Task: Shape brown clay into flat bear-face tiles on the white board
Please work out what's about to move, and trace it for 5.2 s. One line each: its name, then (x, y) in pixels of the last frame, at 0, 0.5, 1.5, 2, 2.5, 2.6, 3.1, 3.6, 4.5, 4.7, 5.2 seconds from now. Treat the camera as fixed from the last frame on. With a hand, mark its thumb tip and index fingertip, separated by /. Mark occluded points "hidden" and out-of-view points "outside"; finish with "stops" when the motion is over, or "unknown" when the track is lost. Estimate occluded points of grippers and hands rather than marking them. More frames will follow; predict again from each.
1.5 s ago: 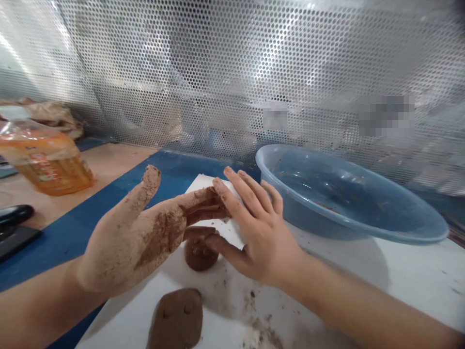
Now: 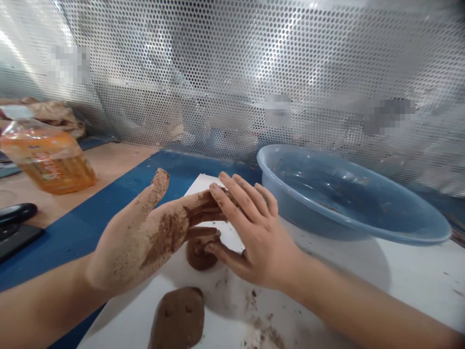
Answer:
left hand: (161, 168)/(229, 194) (156, 165)/(230, 195) (160, 164)/(232, 193) (161, 167)/(228, 192) (160, 166)/(229, 196) (164, 165)/(231, 195) (165, 163)/(232, 195) (163, 165)/(231, 195) (160, 164)/(228, 196) (182, 180)/(233, 205) (192, 199)/(227, 207)
right hand: (216, 237)/(214, 185) (217, 233)/(214, 183) (217, 231)/(221, 178) (216, 235)/(215, 183) (217, 232)/(216, 182) (216, 232)/(219, 180) (214, 237)/(215, 184) (219, 228)/(223, 177) (223, 223)/(223, 180) (225, 218)/(227, 187) (233, 213)/(230, 210)

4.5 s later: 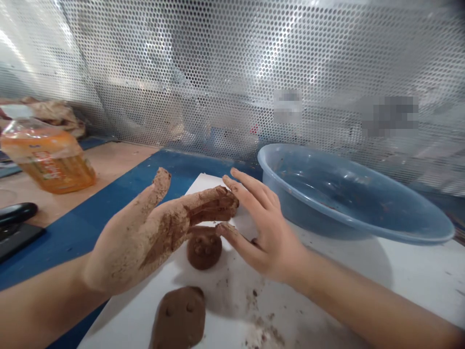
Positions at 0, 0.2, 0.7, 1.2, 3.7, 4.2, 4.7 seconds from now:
tiny brown clay piece: (228, 189) hidden hidden hidden (319, 318) (333, 314) hidden
left hand: (160, 162)/(229, 195) (182, 178)/(234, 204) (192, 198)/(228, 206) unknown
right hand: (224, 222)/(223, 179) (226, 218)/(228, 185) (234, 212)/(231, 209) (267, 263)/(263, 263) outside/(315, 319) outside/(338, 322) outside/(310, 298)

